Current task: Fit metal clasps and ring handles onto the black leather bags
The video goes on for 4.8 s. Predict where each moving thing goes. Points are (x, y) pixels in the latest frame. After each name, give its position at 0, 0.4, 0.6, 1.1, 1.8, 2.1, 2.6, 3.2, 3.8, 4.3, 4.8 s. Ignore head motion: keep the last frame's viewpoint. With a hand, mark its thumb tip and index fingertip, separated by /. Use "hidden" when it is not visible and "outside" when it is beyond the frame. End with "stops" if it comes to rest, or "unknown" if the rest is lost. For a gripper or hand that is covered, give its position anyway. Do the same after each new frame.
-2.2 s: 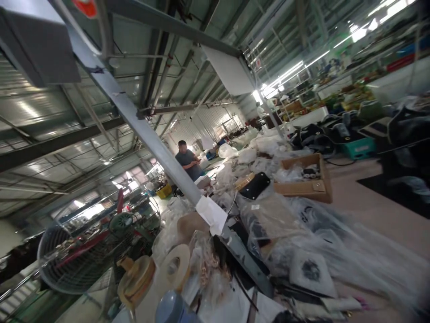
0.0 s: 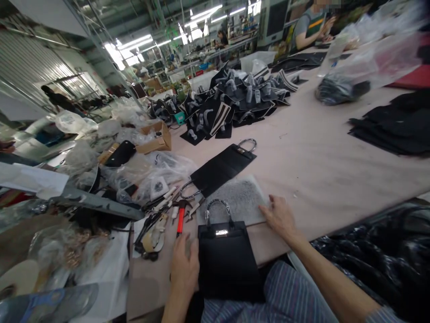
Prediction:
black leather bag with clasp and ring handle: (227, 258) (227, 256) (226, 258) (228, 256) (228, 261) (226, 254) (228, 253) (232, 251) (223, 253) (223, 250) (231, 249)
white speckled punching board: (236, 201) (233, 208) (231, 217) (229, 217) (234, 215) stops
flat metal caliper tool: (196, 208) (196, 208) (196, 208) (196, 208) (196, 208) (196, 208) (196, 208) (196, 208) (196, 208) (190, 209) (214, 217)
left hand: (194, 244)/(192, 237) (200, 225)/(197, 222) (201, 240)/(194, 234) (202, 244)/(199, 235) (208, 245)/(212, 241) (202, 243)/(202, 235) (206, 243)/(206, 232) (209, 238)/(216, 230) (201, 235)/(204, 225) (185, 220)/(187, 216) (224, 225)/(222, 219)
right hand: (262, 205)/(268, 197) (257, 214)/(263, 205) (257, 223)/(262, 213) (256, 228)/(260, 215) (233, 238)/(231, 236) (242, 233)/(241, 226) (241, 239)/(241, 227) (240, 235)/(238, 225) (235, 238)/(234, 227) (241, 240)/(241, 223) (249, 244)/(249, 238)

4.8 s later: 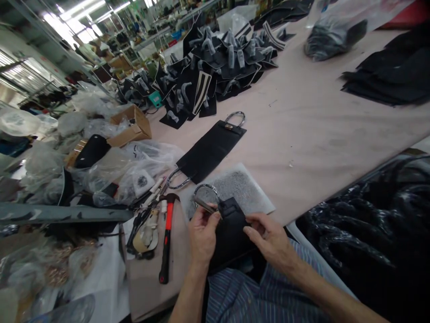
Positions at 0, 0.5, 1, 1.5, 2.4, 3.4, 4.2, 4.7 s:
black leather bag with clasp and ring handle: (228, 235) (233, 235) (227, 251) (226, 269) (231, 288) (244, 298) (257, 305) (257, 306)
flat metal caliper tool: (205, 205) (281, 217) (262, 227) (259, 241) (266, 245) (302, 253) (346, 308) (350, 318)
left hand: (217, 212)/(214, 207) (222, 211)/(222, 202) (227, 214)/(220, 219) (235, 234)/(230, 237) (239, 241)/(233, 241) (249, 249)/(247, 249) (265, 256)/(262, 257) (265, 257)/(261, 257)
right hand: (247, 227)/(246, 220) (261, 214)/(260, 223) (247, 230)/(248, 234) (243, 252)/(246, 249) (252, 258)/(248, 256) (301, 224)/(280, 234) (320, 291)/(303, 287) unknown

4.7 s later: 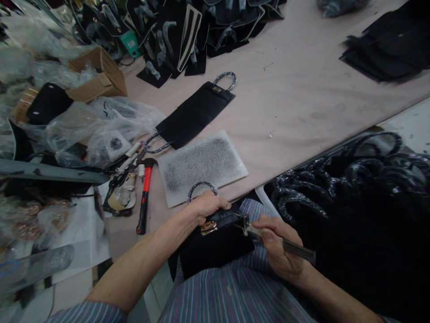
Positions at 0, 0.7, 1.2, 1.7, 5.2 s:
black leather bag with clasp and ring handle: (215, 243) (216, 246) (216, 245) (195, 211) (200, 185)
red and black claw hammer: (145, 194) (145, 194) (145, 194) (145, 194) (131, 201)
flat metal caliper tool: (282, 245) (283, 253) (275, 244) (249, 186) (190, 172)
left hand: (229, 209)/(225, 209) (230, 213)/(225, 212) (232, 212)/(227, 211) (207, 169)/(200, 170) (197, 185)/(192, 179)

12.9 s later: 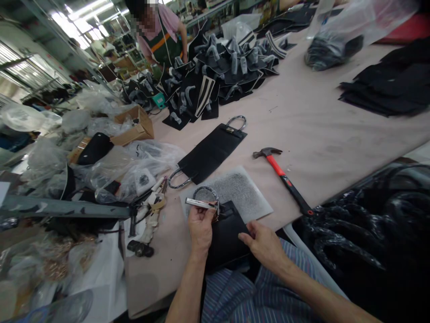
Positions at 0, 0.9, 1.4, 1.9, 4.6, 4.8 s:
flat metal caliper tool: (202, 205) (209, 218) (211, 220) (208, 220) (210, 239) (210, 238)
left hand: (213, 207)/(207, 204) (217, 217)/(215, 215) (220, 219)/(218, 215) (218, 219)/(215, 215) (220, 234)/(221, 233) (220, 232)/(221, 231)
right hand: (243, 235)/(248, 235) (242, 232)/(248, 237) (241, 233)/(247, 236) (243, 228)/(249, 234) (225, 207)/(226, 209) unknown

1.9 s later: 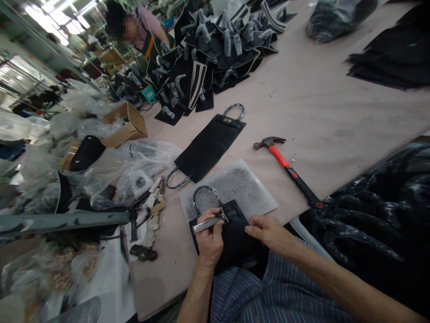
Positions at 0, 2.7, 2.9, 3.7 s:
flat metal caliper tool: (209, 223) (212, 245) (212, 243) (214, 216)
left hand: (219, 221)/(216, 217) (223, 238)/(223, 237) (223, 236)/(223, 235) (220, 214)/(219, 211)
right hand: (247, 228)/(254, 234) (226, 207)/(227, 209) unknown

